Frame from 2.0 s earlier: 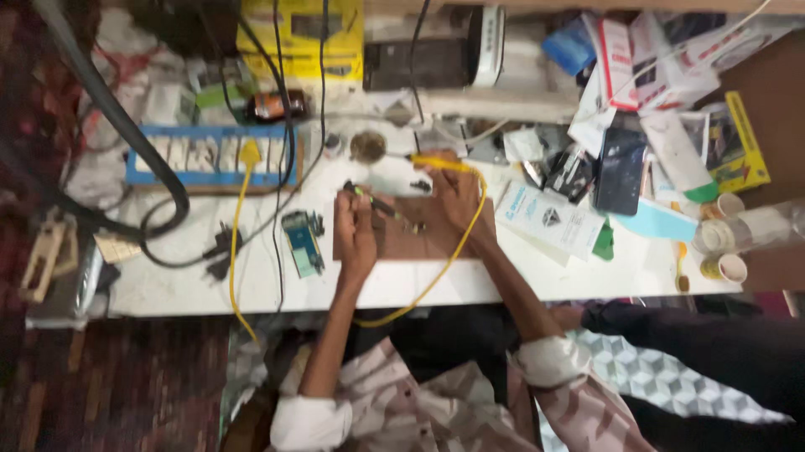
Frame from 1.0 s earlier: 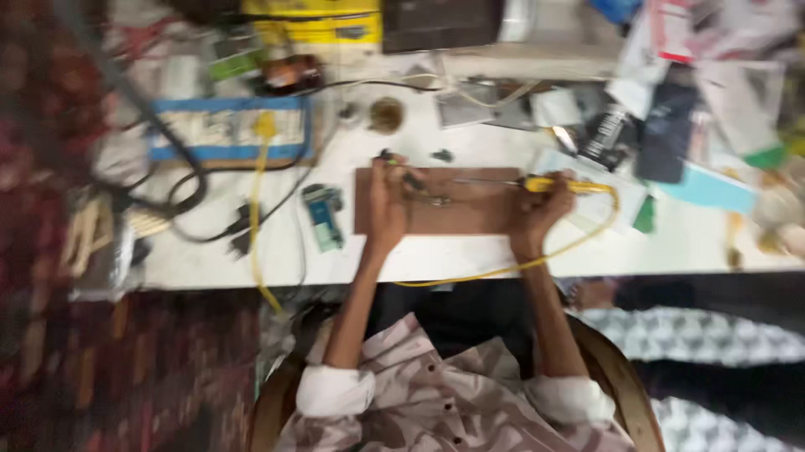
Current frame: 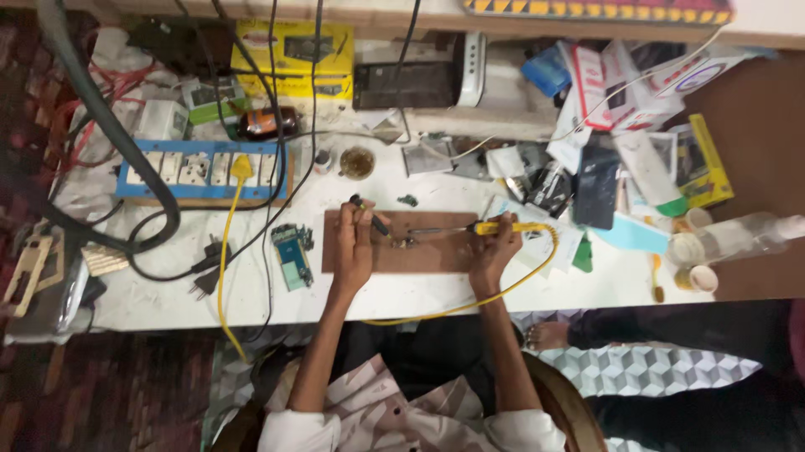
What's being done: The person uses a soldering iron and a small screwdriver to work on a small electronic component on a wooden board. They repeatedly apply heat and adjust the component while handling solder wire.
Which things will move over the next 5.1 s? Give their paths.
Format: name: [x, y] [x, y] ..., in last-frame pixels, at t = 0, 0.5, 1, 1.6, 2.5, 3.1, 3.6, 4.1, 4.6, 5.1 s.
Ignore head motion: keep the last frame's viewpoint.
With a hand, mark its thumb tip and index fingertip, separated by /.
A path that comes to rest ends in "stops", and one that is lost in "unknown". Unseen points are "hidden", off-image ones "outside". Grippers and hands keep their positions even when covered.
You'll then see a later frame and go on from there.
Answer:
right hand: [508, 216]/[495, 227] [514, 217]/[496, 228] [513, 216]/[497, 228] [512, 220]/[496, 230] [518, 223]/[500, 228] [516, 222]/[497, 230] [519, 223]/[499, 230] stops

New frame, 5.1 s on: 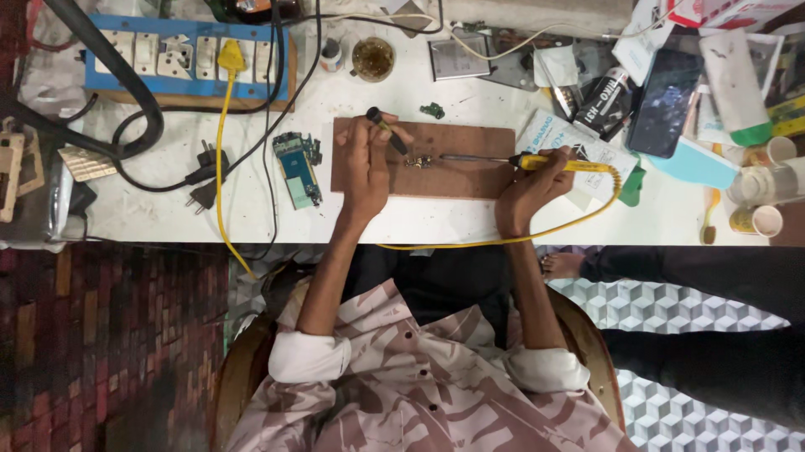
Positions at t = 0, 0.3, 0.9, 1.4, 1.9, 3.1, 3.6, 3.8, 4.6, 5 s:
left hand: [384, 129]/[393, 127] [383, 132]/[393, 130] [383, 127]/[392, 129] [381, 130]/[391, 125] [375, 134]/[389, 121] [372, 128]/[378, 118] [379, 129]/[384, 121] [384, 128]/[387, 123] [391, 125]/[395, 119] [392, 123]/[397, 117]
right hand: [569, 153]/[542, 160] [564, 140]/[538, 149] [562, 153]/[538, 157] [562, 151]/[541, 156] [560, 151]/[542, 153] [562, 149]/[535, 156] [555, 144]/[535, 147] [555, 146]/[532, 153] [569, 143]/[544, 144] [566, 141]/[542, 146]

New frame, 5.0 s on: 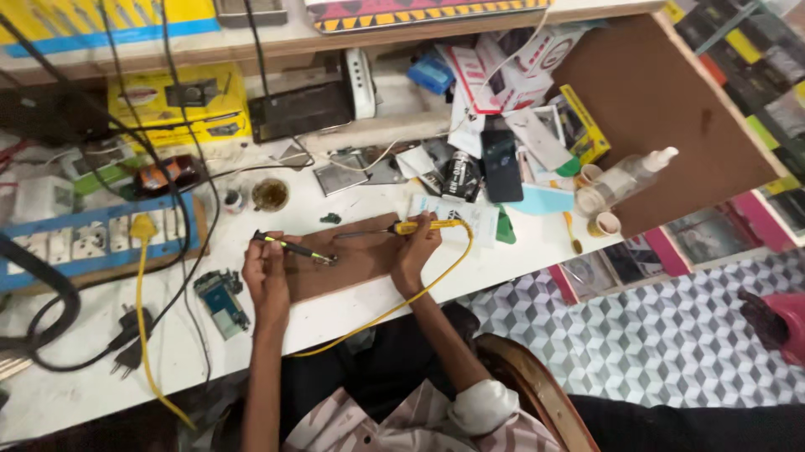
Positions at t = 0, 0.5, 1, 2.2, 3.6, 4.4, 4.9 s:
small black and green screwdriver: [293, 247] [289, 247] [291, 252] [656, 376] [280, 272] [622, 364] [381, 290]
left hand: [276, 243]/[282, 238] [274, 242]/[280, 237] [281, 245]/[286, 248] [603, 409]/[622, 388] [279, 275]/[285, 271] [588, 375]/[597, 341] [387, 299]/[390, 288]

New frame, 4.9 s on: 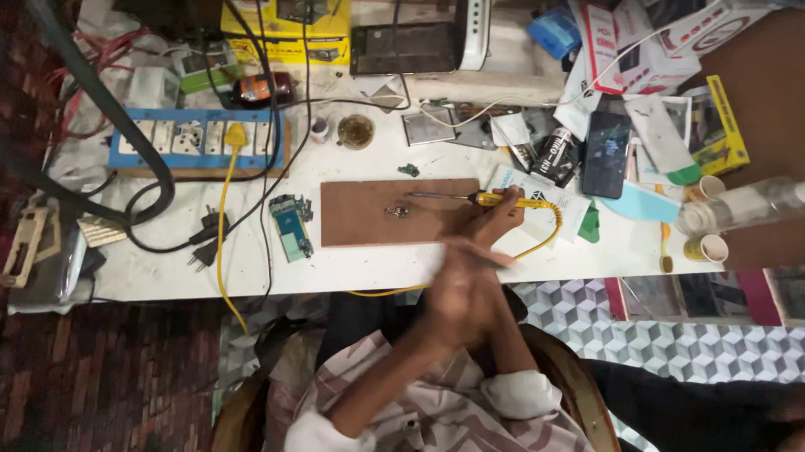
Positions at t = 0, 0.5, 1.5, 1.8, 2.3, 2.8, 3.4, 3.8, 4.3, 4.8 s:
yellow soldering iron: [485, 198] [477, 208] [479, 207] [479, 209] [479, 211] [479, 211] [477, 213] [462, 202] [429, 201] [430, 191]
small black and green screwdriver: [478, 259] [364, 189] [363, 181] [371, 185] [372, 190] [369, 194] [368, 195] stops
tiny electronic component: [399, 210] [390, 216] [395, 215] [396, 215] [394, 219] [393, 219] stops
left hand: [484, 270]/[488, 259] [352, 181]/[361, 177] [357, 173]/[366, 177] [364, 176]/[373, 181] [365, 181]/[373, 186] [363, 185]/[370, 186] [359, 193]/[368, 188] [362, 195]/[367, 187] [359, 188]/[364, 186] [355, 193]/[364, 190]
right hand: [515, 189]/[493, 195] [508, 196]/[488, 205] [509, 196]/[490, 206] [510, 195]/[490, 206] [511, 200]/[493, 205] [513, 199]/[496, 206] [507, 198]/[490, 209] [485, 177]/[473, 194] [413, 195]/[421, 195] [408, 194]/[418, 192]

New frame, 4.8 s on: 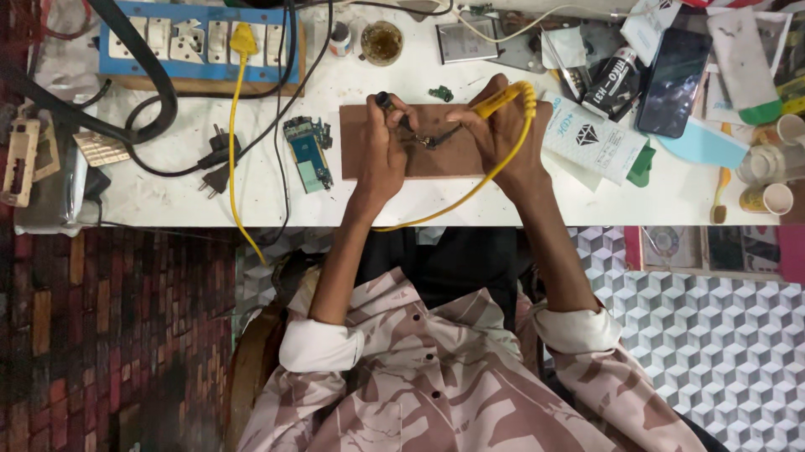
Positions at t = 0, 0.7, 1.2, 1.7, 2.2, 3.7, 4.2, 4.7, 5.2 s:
yellow soldering iron: [481, 113] [483, 108] [492, 106] [496, 115] [477, 141] [462, 52] [557, 137] [534, 141] [530, 136]
small black and green screwdriver: [400, 118] [390, 124] [381, 106] [395, 114] [400, 119] [395, 125] [398, 121] [402, 120] [403, 114]
tiny electronic component: [426, 143] [427, 138] [427, 138] [427, 138] [427, 138] [427, 138] [443, 142] [435, 148] [434, 142]
left hand: [390, 111]/[400, 107] [388, 119]/[395, 117] [376, 102]/[389, 105] [394, 112]/[401, 111] [395, 112]/[396, 109] [390, 122]/[398, 121] [382, 113]/[394, 116] [394, 107]/[405, 110] [393, 105]/[406, 107]
right hand: [454, 115]/[465, 113] [472, 88]/[489, 102] [467, 94]/[485, 104] [477, 104]/[491, 108] [465, 141]/[467, 122] [468, 63]/[458, 49] [603, 126]/[568, 136] [576, 123]/[549, 136] [571, 120]/[545, 133]

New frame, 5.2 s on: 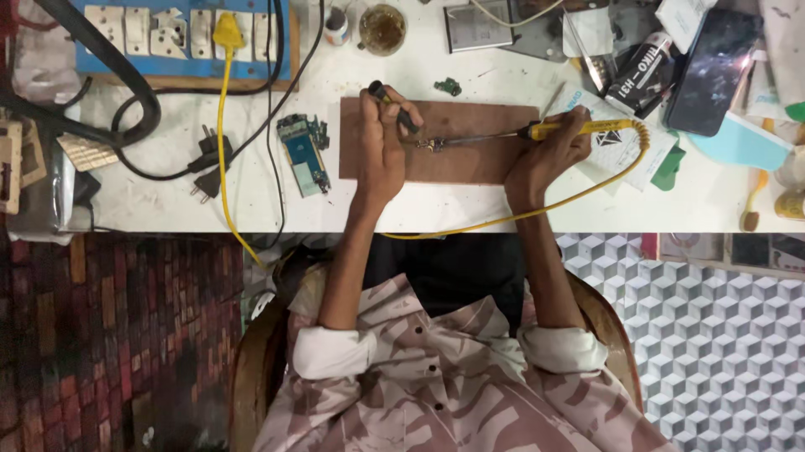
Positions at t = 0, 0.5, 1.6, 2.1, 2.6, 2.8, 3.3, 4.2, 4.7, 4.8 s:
yellow soldering iron: [538, 131] [537, 134] [537, 139] [540, 136] [538, 136] [538, 135] [538, 137] [483, 136] [492, 126] [491, 122]
right hand: [583, 114]/[554, 128] [581, 119]/[554, 131] [580, 119]/[554, 132] [583, 125]/[568, 128] [585, 118]/[563, 126] [586, 116]/[562, 129] [581, 112]/[555, 131] [469, 118]/[484, 131] [488, 113]/[494, 117] [482, 116]/[491, 120]

